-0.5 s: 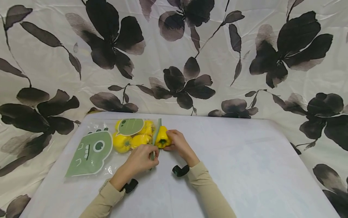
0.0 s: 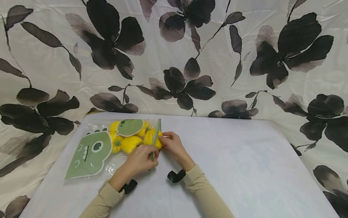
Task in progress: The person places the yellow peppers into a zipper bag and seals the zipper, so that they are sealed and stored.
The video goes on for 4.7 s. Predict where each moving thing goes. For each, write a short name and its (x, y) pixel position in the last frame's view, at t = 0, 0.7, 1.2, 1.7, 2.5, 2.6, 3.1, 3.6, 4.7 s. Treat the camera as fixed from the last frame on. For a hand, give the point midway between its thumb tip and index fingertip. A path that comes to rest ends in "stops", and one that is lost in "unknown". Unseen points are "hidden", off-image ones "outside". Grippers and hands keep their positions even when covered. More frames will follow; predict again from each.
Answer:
yellow bell pepper: (153, 139) (144, 143) stops
left hand: (152, 159) (152, 159) (152, 158) (154, 153) (148, 161) (147, 162) (148, 166) stops
right hand: (156, 135) (151, 140) (151, 141) (156, 149) (151, 167) (151, 168) (151, 166) (152, 154) (158, 123)

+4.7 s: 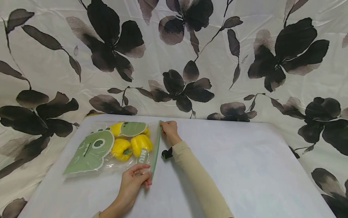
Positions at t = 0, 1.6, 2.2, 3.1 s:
yellow bell pepper: (141, 145) (141, 147) (151, 145) (193, 136)
clear zipper bag with green cartoon print: (116, 149) (116, 149) (129, 147) (174, 138)
left hand: (147, 169) (73, 143) (95, 148) (140, 134)
right hand: (157, 125) (155, 144) (165, 141) (203, 134)

